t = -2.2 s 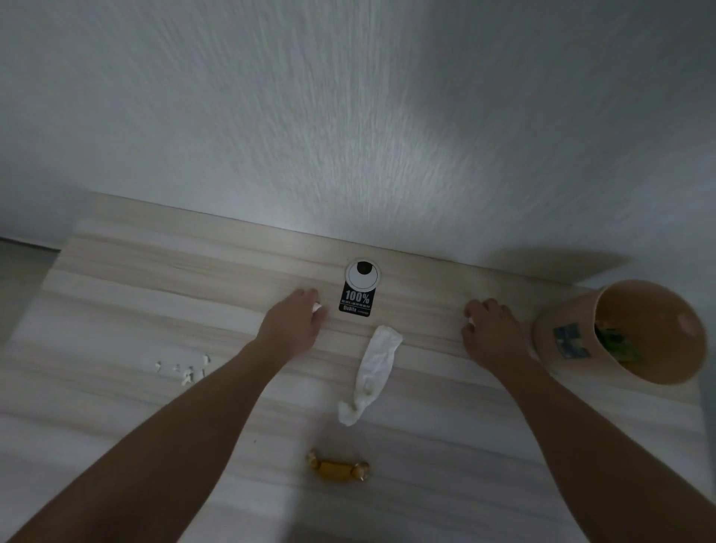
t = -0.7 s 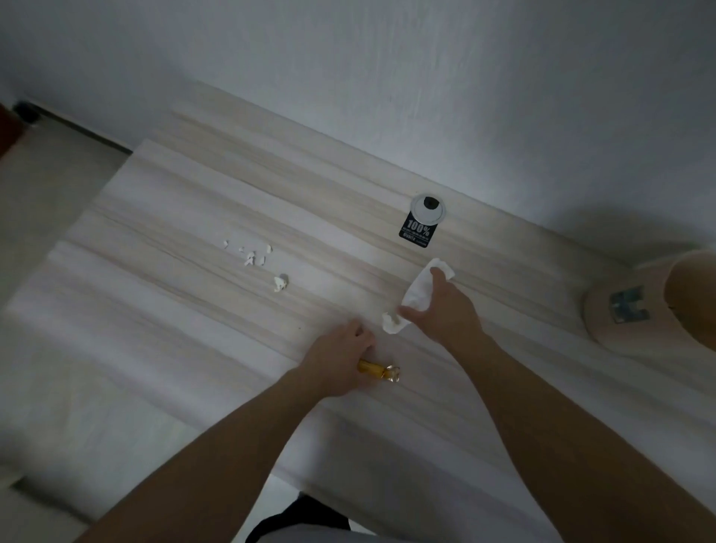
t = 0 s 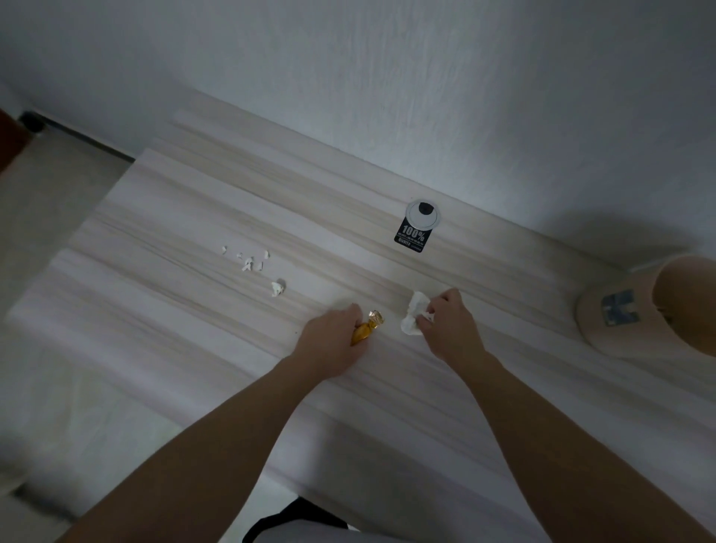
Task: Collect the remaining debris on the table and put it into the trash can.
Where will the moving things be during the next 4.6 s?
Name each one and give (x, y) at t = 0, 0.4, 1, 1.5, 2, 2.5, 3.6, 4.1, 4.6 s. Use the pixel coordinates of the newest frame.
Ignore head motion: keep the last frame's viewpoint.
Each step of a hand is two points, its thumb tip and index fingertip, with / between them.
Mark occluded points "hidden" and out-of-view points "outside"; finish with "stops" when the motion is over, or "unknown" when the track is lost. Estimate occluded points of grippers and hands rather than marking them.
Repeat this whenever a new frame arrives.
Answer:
gold candy wrapper: (364, 330) (366, 319) (372, 309) (361, 322) (311, 283) (325, 237) outside (680, 291) (650, 300)
white tissue: (416, 313) (431, 325) (459, 337) (494, 344) (433, 318) (447, 308) outside outside outside
left hand: (367, 335)/(353, 328) (367, 331)/(370, 306) (365, 327)/(378, 299) (378, 351)/(357, 351) (296, 305)/(301, 291) (299, 256)/(295, 245) outside outside (701, 280)/outside
right hand: (420, 317)/(430, 316) (442, 324)/(441, 310) (462, 343)/(453, 340) (461, 362)/(494, 355) (429, 336)/(431, 326) (452, 319)/(449, 310) outside outside outside

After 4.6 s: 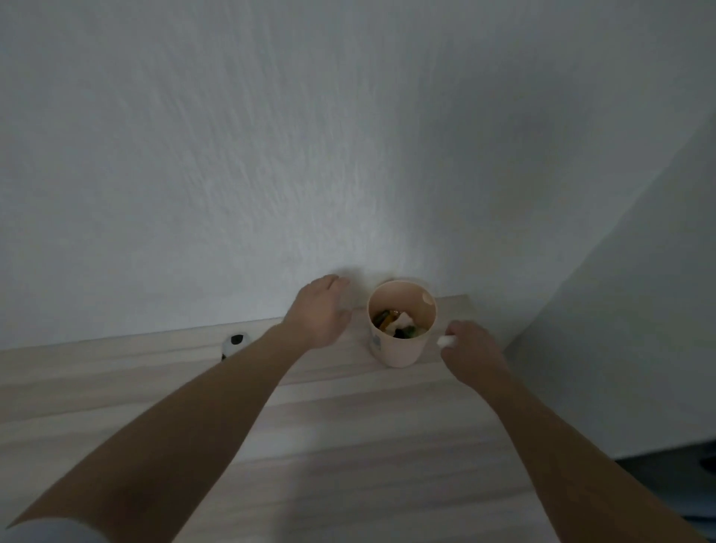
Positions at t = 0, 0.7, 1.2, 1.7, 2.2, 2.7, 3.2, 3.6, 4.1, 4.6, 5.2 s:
white tissue: (445, 341) (384, 299) (383, 328) (383, 328) (383, 328) (383, 328) hidden hidden hidden hidden hidden
tiny white paper scraps: (76, 482) (76, 482) (76, 482) (76, 482) (76, 482) (76, 482) (76, 482) (76, 482) (76, 482) (85, 476) (36, 493)
small white paper wad: (112, 489) (112, 489) (112, 489) (112, 489) (112, 489) (112, 489) (112, 489) (112, 489) (112, 489) (113, 485) (98, 475)
left hand: (351, 307)/(346, 275) (276, 323)/(272, 299) (262, 325)/(256, 298) (158, 357)/(156, 324) (38, 421)/(41, 381) outside outside outside/(14, 471) (60, 504)/(67, 477) (69, 482)/(71, 485) (27, 500)/(33, 493)
right hand: (450, 346)/(445, 342) (389, 299)/(397, 281) (384, 304)/(398, 274) (301, 344)/(327, 316) (189, 408)/(218, 363) (103, 448)/(130, 404) (32, 466)/(69, 419) (73, 488)/(108, 446) (91, 501)/(116, 461) (99, 490)/(115, 453) (84, 482)/(92, 468)

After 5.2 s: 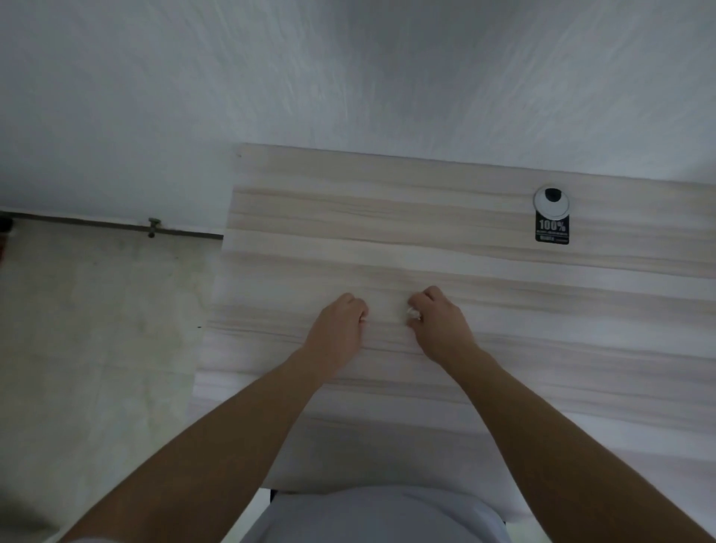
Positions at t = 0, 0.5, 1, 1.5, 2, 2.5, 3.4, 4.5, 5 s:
tiny white paper scraps: (364, 319) (356, 320) (349, 322) hidden hidden hidden hidden hidden hidden
small white paper wad: (415, 316) (423, 320) (423, 325) (439, 339) (425, 325) (464, 361) outside outside outside
left hand: (358, 324)/(361, 319) (347, 319)/(352, 319) (335, 320)/(340, 316) (346, 321)/(354, 320) (295, 311)/(304, 312) (312, 319)/(320, 324) outside outside outside
right hand: (412, 321)/(411, 308) (420, 316)/(421, 319) (421, 322)/(420, 325) (435, 335)/(435, 338) (420, 322)/(420, 324) (458, 359)/(457, 360) outside outside outside

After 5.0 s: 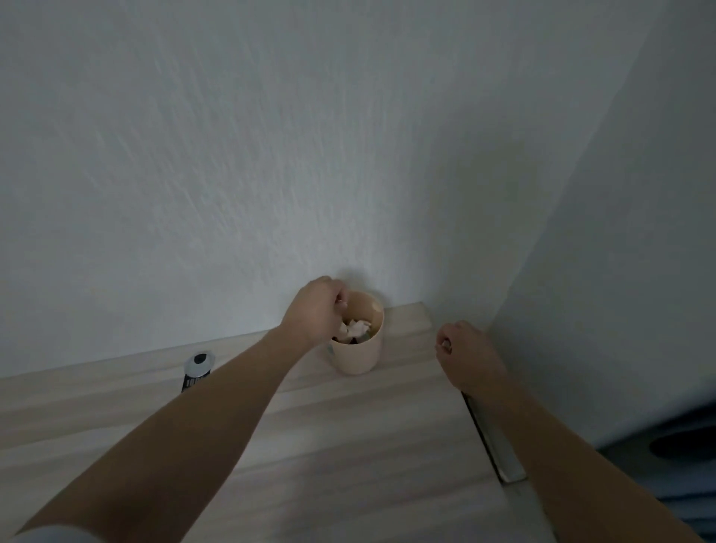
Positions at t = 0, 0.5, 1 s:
left hand: (336, 300)/(340, 306) (350, 291)/(354, 288) (345, 305)/(338, 274)
right hand: (440, 344)/(441, 346) (437, 328)/(439, 331) (430, 324)/(432, 327)

